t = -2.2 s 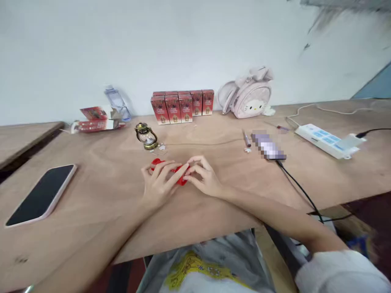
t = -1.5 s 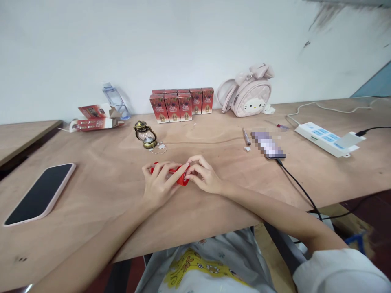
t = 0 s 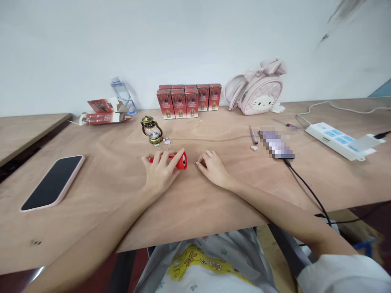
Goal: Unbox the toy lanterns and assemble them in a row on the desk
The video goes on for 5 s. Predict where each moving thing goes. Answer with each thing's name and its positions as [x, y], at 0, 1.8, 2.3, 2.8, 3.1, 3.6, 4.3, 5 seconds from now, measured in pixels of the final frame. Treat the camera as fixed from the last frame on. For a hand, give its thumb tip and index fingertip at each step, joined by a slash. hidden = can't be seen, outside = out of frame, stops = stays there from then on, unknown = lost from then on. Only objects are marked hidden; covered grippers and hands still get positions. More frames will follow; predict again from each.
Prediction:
red toy lantern: [171, 160] [191, 188] [186, 184] [186, 181] [186, 181] [186, 182] [185, 177] [189, 180]
left hand: [177, 162]/[183, 149] [190, 203]/[202, 172] [195, 199]/[196, 170] [195, 189]/[192, 168] [195, 188]/[192, 168] [196, 192]/[195, 170] [196, 188]/[194, 162] [192, 194]/[196, 157]
right hand: [198, 162]/[199, 165] [195, 198]/[194, 180] [199, 192]/[196, 186] [195, 189]/[195, 186] [196, 186]/[196, 186] [197, 189]/[196, 188] [196, 182]/[195, 184] [190, 191]/[192, 166]

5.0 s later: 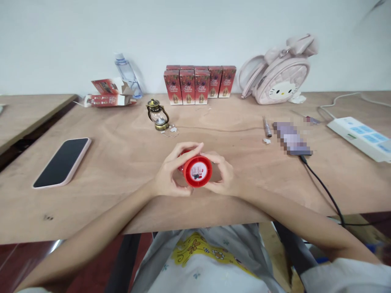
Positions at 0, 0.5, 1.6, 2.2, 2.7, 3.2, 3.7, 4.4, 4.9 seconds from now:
red toy lantern: [197, 170] [185, 154] [189, 151] [193, 156] [184, 145] [186, 148] [189, 150] [191, 151] [186, 148]
left hand: [199, 185]/[206, 146] [198, 165]/[183, 143] [194, 157]/[191, 141] [195, 159]/[195, 146] [187, 150]/[184, 136] [187, 152]/[186, 140] [193, 156]/[190, 143] [196, 158]/[192, 143] [191, 156]/[188, 139]
right hand: [196, 182]/[201, 156] [207, 164]/[203, 150] [206, 153]/[205, 153] [206, 155]/[203, 154] [196, 160]/[196, 158] [202, 166]/[203, 164] [201, 159]/[204, 162] [208, 155]/[204, 154] [215, 161]/[212, 165]

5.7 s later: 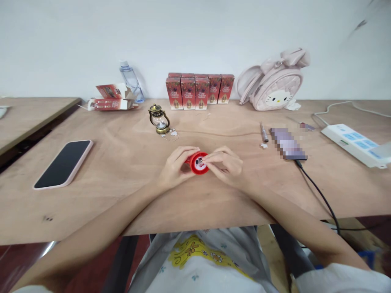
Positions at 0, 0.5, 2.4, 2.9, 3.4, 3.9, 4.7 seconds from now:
red toy lantern: [197, 163] [198, 163] [192, 156] [194, 160] stops
white battery cover: [263, 146] [263, 146] hidden [201, 160] stops
left hand: [201, 171]/[201, 154] [201, 171]/[202, 153] [193, 163]/[192, 147] [199, 168]/[197, 150] stops
right hand: [208, 162]/[205, 163] [209, 162]/[204, 163] [237, 139]/[237, 137] [210, 165]/[202, 168] [209, 168]/[200, 168] stops

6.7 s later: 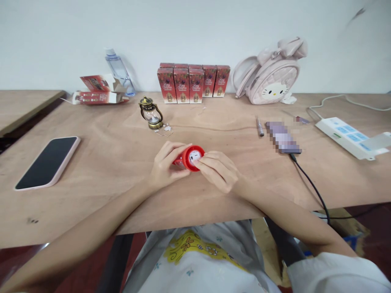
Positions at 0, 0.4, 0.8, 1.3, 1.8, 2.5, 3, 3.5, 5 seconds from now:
right hand: [200, 169]/[193, 167] [202, 169]/[194, 166] [201, 169]/[193, 167] [201, 161]/[196, 163] [201, 166]/[194, 166] [195, 167]/[197, 151] [195, 163]/[194, 152] [197, 166]/[195, 153] [193, 162]/[192, 150]

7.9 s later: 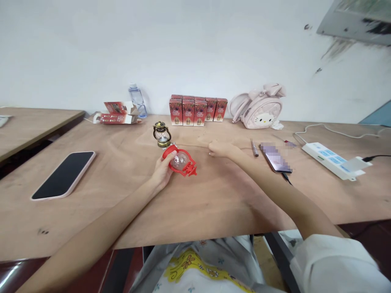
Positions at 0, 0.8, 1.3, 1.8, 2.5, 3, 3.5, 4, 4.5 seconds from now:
red toy lantern: [180, 161] [180, 161] [181, 162] [182, 163] [197, 182] stops
white battery cover: hidden hidden hidden [183, 163] [200, 182] stops
left hand: [177, 151]/[177, 149] [178, 151]/[178, 149] [179, 152]/[178, 151] [191, 169]/[180, 152] [203, 188]/[203, 172] [204, 190]/[205, 173] [203, 188]/[204, 172] [202, 186]/[204, 171] [200, 186]/[205, 172]
right hand: [212, 153]/[211, 152] [211, 152]/[209, 154] [211, 214]/[211, 199] [217, 204]/[207, 201] [204, 180]/[202, 181] [209, 180]/[202, 184] [207, 181]/[202, 184] [206, 181]/[203, 182] [204, 183]/[203, 185]

